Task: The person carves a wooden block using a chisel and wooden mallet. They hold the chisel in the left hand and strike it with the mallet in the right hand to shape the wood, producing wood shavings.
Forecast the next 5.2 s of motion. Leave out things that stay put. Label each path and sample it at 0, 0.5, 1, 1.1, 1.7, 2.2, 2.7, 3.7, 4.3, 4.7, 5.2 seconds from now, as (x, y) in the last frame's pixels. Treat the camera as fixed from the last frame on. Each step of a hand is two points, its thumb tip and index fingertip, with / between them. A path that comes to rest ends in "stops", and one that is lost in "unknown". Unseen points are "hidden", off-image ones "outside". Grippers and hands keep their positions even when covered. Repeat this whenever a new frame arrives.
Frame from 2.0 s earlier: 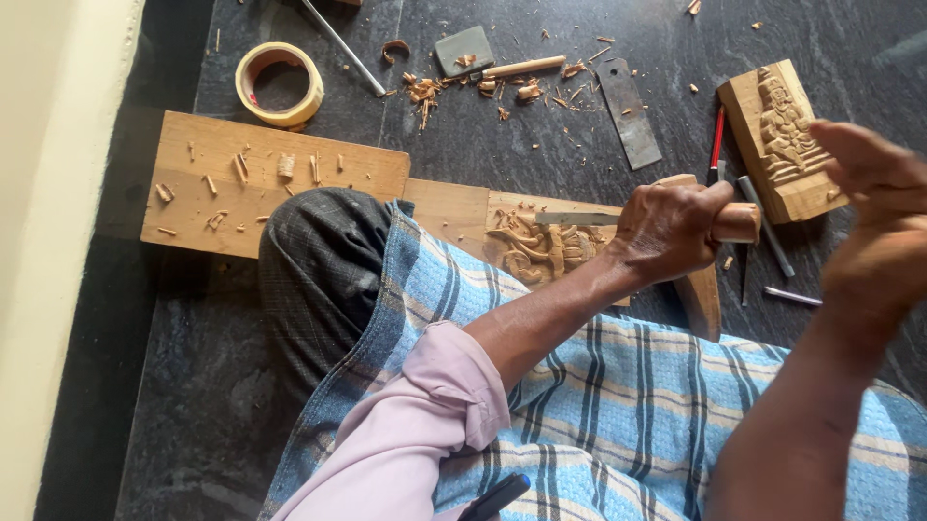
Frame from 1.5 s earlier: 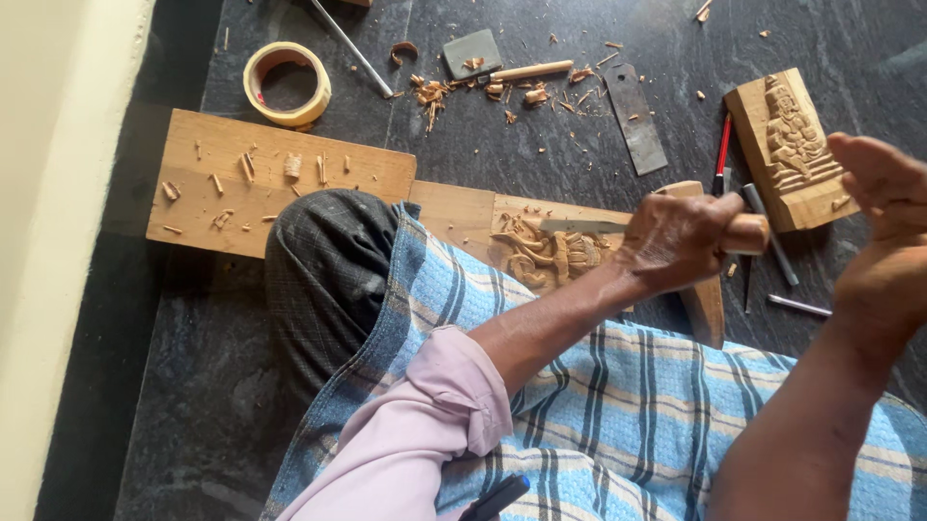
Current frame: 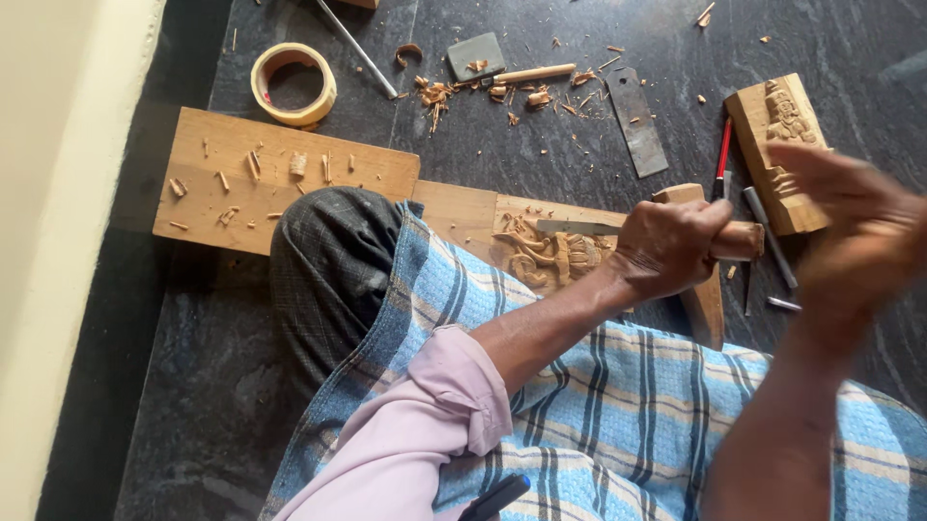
large wooden-handled chisel: (652, 234) (652, 237) (646, 234) (642, 234) (651, 235) (649, 236) (629, 229) (647, 237) (658, 239) (643, 236) (646, 237)
left hand: (719, 227)/(711, 227) (723, 234)/(716, 231) (708, 235)/(700, 232) (710, 235)/(702, 227) (723, 229)/(716, 233) (718, 238)/(707, 232) (719, 233)/(692, 223) (726, 229)/(709, 232) (738, 237)/(729, 229) (719, 231)/(702, 235) (717, 233)/(708, 233)
right hand: (914, 219)/(780, 169) (902, 209)/(746, 173) (835, 181)/(690, 174) (864, 202)/(710, 173) outside/(837, 171) outside/(760, 171) (801, 181)/(677, 180) outside/(819, 169) (908, 217)/(749, 178) outside/(825, 177) (918, 218)/(760, 183)

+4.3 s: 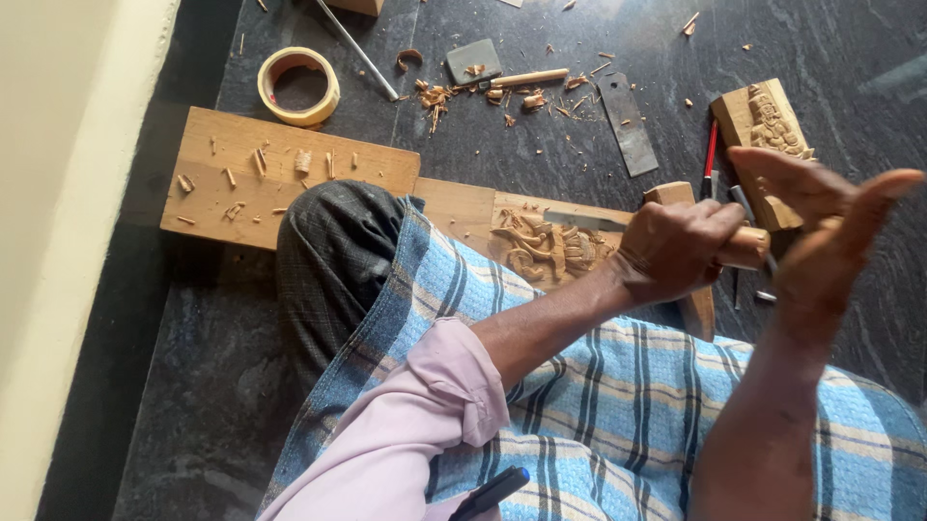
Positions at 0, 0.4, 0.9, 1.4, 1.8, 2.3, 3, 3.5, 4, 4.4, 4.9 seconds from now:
large wooden-handled chisel: (656, 234) (642, 231) (644, 232) (627, 223) (633, 231) (697, 249) (563, 101) (534, 69) (524, 79) (546, 98) (560, 124)
wooden mallet: (695, 301) (695, 301) (695, 301) (695, 301) (695, 301) (695, 301) (695, 301) (695, 301) (695, 301) (695, 301) (713, 248)
left hand: (735, 232)/(726, 225) (717, 227)/(699, 231) (715, 229)/(706, 229) (713, 223)/(690, 219) (709, 232)/(695, 229) (795, 298)/(758, 268) (610, 19)/(589, 1) outside (555, 11)/(548, 14) (589, 43)/(582, 42) (608, 117)/(603, 95)
right hand: (903, 209)/(748, 173) outside/(822, 173) (912, 211)/(758, 178) (798, 187)/(670, 184) outside/(819, 172) outside/(836, 172) (765, 197)/(761, 185) (702, 217)/(709, 207) (594, 211)/(600, 178) (640, 233)/(664, 194) (660, 293)/(714, 239)

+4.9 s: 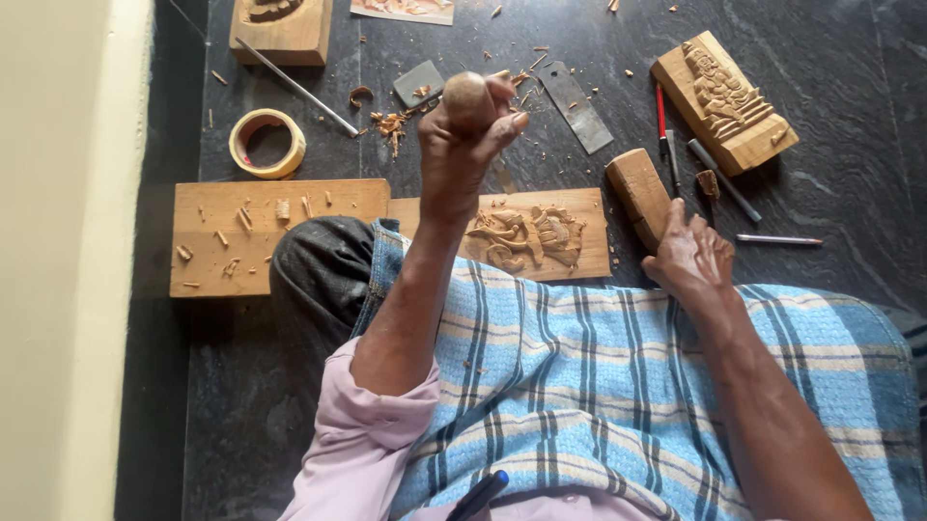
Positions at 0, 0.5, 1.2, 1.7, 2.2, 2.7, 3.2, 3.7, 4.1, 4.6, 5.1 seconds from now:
large wooden-handled chisel: (482, 137) (482, 146) (536, 170) (486, 151) (496, 158) (536, 182) (505, 149) (512, 160) (528, 177) (546, 203) (495, 164)
wooden mallet: (649, 210) (695, 162) (750, 125) (717, 139) (745, 134) (637, 169) (690, 152) (693, 147) (727, 147) (668, 170) (690, 150)
left hand: (522, 120)/(511, 103) (513, 138)/(511, 121) (562, 168)/(564, 159) (522, 136)/(515, 123) (541, 137)/(534, 140) (573, 179)/(563, 176) (552, 141)/(543, 139) (564, 151)/(550, 157) (553, 176)/(559, 170) (574, 206)/(570, 199) (539, 143)/(533, 145)
right hand: (647, 263)/(684, 200) (662, 218)/(683, 194) (682, 202)/(768, 135) (690, 193)/(758, 126) (695, 195)/(777, 140) (644, 214)/(681, 146) (678, 212)/(737, 150) (675, 208)/(740, 145) (684, 218)/(778, 156) (644, 226)/(706, 179) (647, 224)/(724, 153)

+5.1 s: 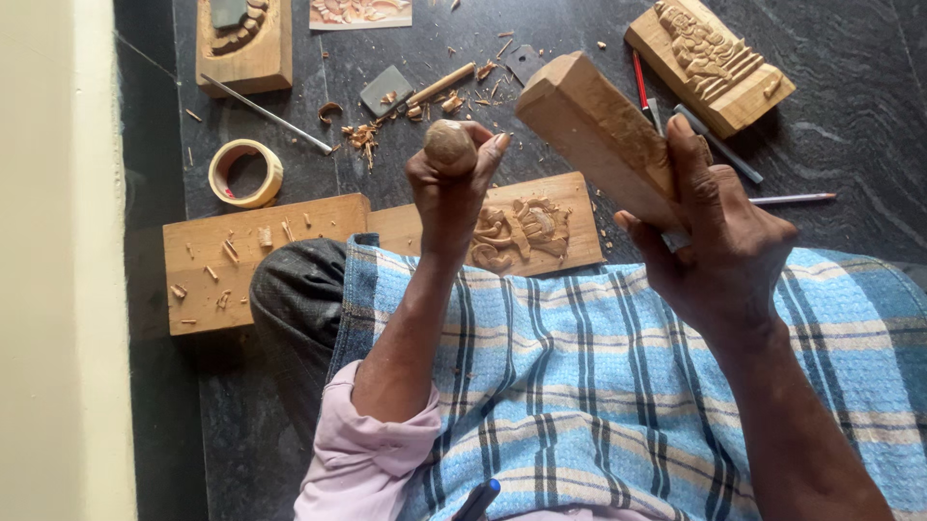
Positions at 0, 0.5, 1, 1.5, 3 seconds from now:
large wooden-handled chisel: (458, 166) (489, 169) (476, 150) (450, 117) (416, 162)
wooden mallet: (608, 145) (615, 142) (607, 131) (629, 183) (510, 21)
left hand: (499, 138)/(493, 141) (524, 152)/(517, 157) (507, 122)/(500, 141) (450, 51)/(447, 56) (394, 114)/(397, 121)
right hand: (618, 209)/(678, 127) (620, 204)/(697, 127) (616, 197)/(670, 121) (612, 224)/(634, 185) (505, 66)/outside

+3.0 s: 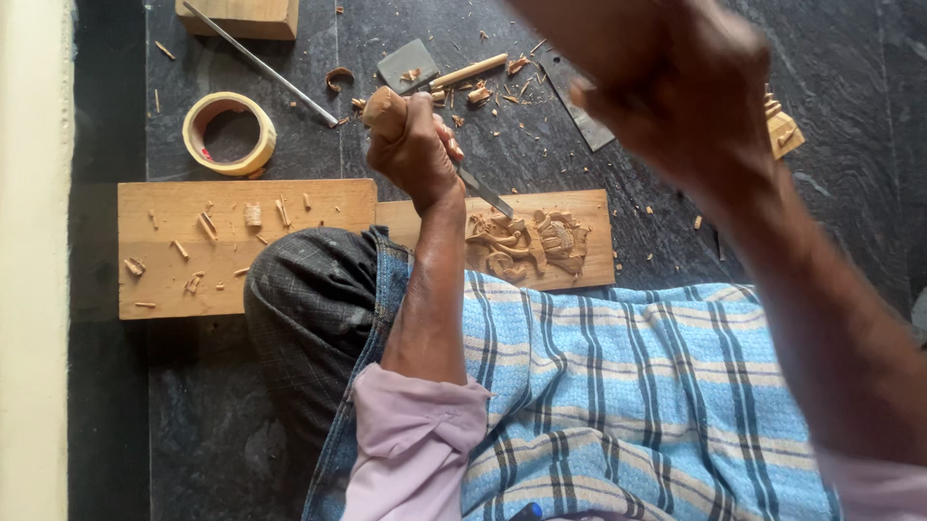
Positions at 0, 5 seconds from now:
large wooden-handled chisel: (439, 155) (466, 139)
wooden mallet: (601, 36) (531, 26)
left hand: (424, 98)/(428, 107) (529, 68)/(527, 75)
right hand: (579, 80)/(626, 2) (620, 25)/(638, 5)

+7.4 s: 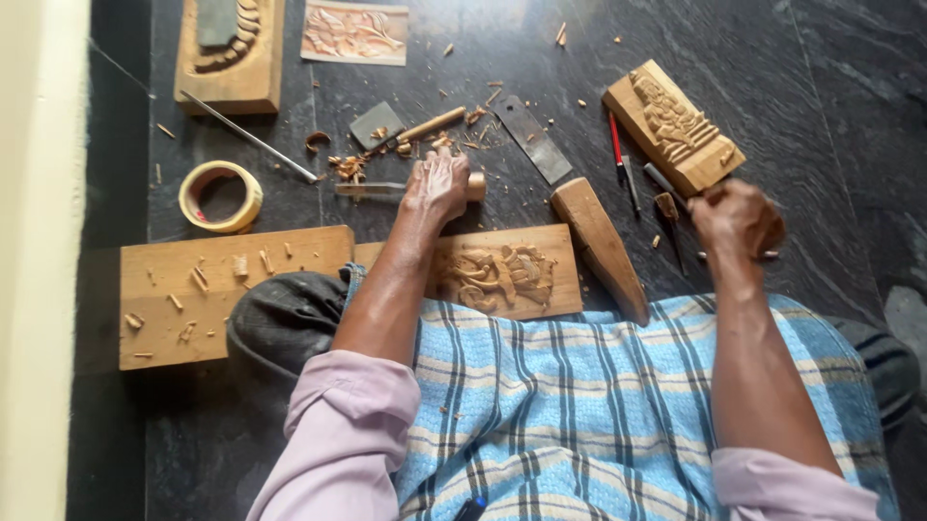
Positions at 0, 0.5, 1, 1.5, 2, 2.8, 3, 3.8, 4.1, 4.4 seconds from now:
large wooden-handled chisel: (411, 190) (390, 192) stops
wooden mallet: (600, 246) (600, 246) (600, 246) (600, 246) (591, 238) (578, 225) (580, 224) (593, 231) stops
small thin chisel: (672, 226) (699, 220) (692, 195) (468, 174) (454, 180) (400, 215) (410, 215) (461, 209) (454, 215) (405, 224)
left hand: (455, 182)/(457, 166) (398, 138)/(400, 128) (448, 143)/(440, 126) (494, 189)/(496, 182) (478, 191)/(482, 200) (429, 202)/(423, 196) (432, 204)/(425, 205) (487, 220)/(486, 211) (474, 221)/(475, 214) (435, 215)/(432, 207)
right hand: (689, 205)/(701, 207) (688, 211)/(715, 209) (678, 166)/(687, 167) (479, 163)/(496, 155) (473, 161)/(502, 159) (565, 229)/(597, 226) (565, 226)/(598, 221) (498, 234)/(486, 226) (496, 228)/(487, 224) (524, 272)/(534, 203)

